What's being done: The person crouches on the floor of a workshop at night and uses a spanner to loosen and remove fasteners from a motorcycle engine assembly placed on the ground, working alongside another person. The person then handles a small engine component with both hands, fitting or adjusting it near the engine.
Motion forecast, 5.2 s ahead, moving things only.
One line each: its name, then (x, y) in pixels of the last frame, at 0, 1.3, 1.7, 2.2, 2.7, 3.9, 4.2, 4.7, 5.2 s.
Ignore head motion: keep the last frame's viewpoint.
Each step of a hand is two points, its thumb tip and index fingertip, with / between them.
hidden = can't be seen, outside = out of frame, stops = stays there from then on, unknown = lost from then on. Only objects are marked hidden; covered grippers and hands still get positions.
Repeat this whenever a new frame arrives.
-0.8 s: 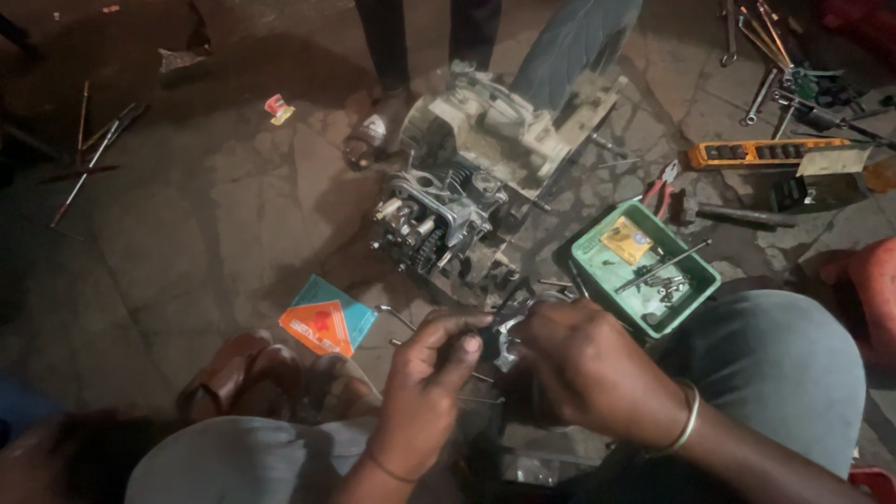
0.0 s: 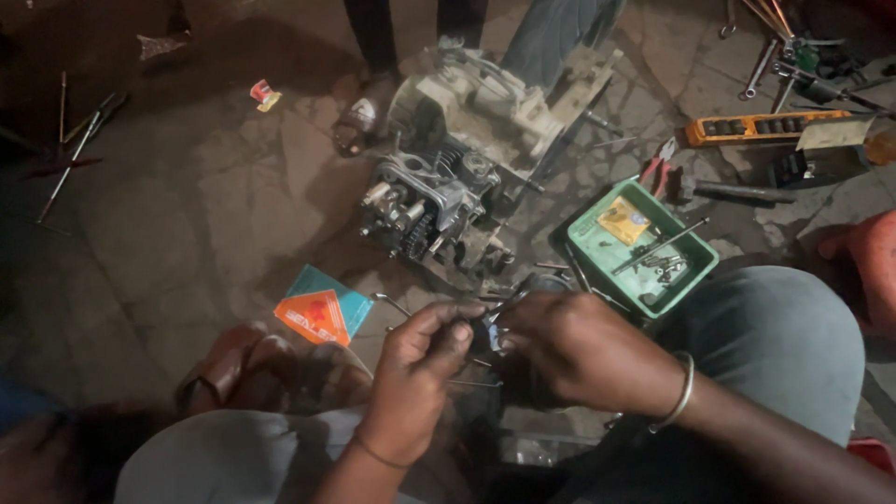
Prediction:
small black engine component: (480, 333) (460, 310) (450, 307) (446, 300) (414, 301) (417, 292) (429, 296) (456, 290) (445, 284)
small blue and white tube: hidden hidden hidden hidden (490, 322) (501, 286) (497, 295) (495, 312) (475, 300)
left hand: (469, 331)/(482, 315) (451, 319)/(460, 306) (434, 307)/(446, 297) (424, 305)/(441, 295) (391, 301)/(412, 288) (416, 327)/(425, 320) (457, 330)/(454, 316) (484, 335)/(473, 303) (466, 313)/(459, 297)
right hand: (525, 353)/(507, 334) (495, 337)/(504, 329) (506, 333)/(509, 326) (533, 328)/(514, 292) (526, 342)/(496, 300) (507, 315)/(487, 302) (502, 320)/(484, 301) (498, 329)/(480, 317) (495, 332)/(465, 322)

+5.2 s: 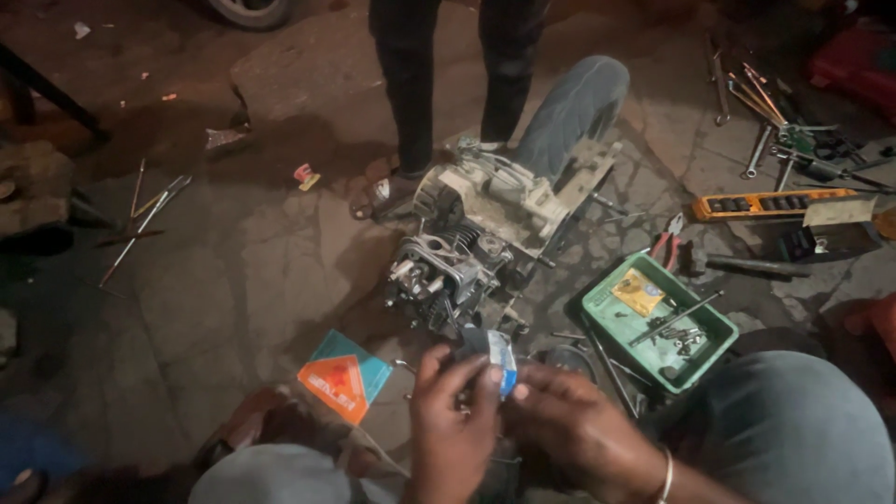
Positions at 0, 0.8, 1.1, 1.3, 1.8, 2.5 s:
small black engine component: (475, 347) (478, 356) (480, 353) (490, 351) (490, 338) (490, 352)
small blue and white tube: (503, 363) (519, 369) (508, 368) (518, 361) (504, 358) (512, 342)
left hand: (495, 375)/(488, 359) (510, 385)/(499, 365) (511, 387)/(505, 368) (523, 385)/(514, 360) (516, 370)/(505, 351) (523, 355)/(505, 320)
right hand: (521, 394)/(493, 383) (531, 386)/(511, 377) (535, 385)/(514, 379) (541, 372)/(522, 379) (518, 397)/(504, 356) (528, 372)/(514, 347)

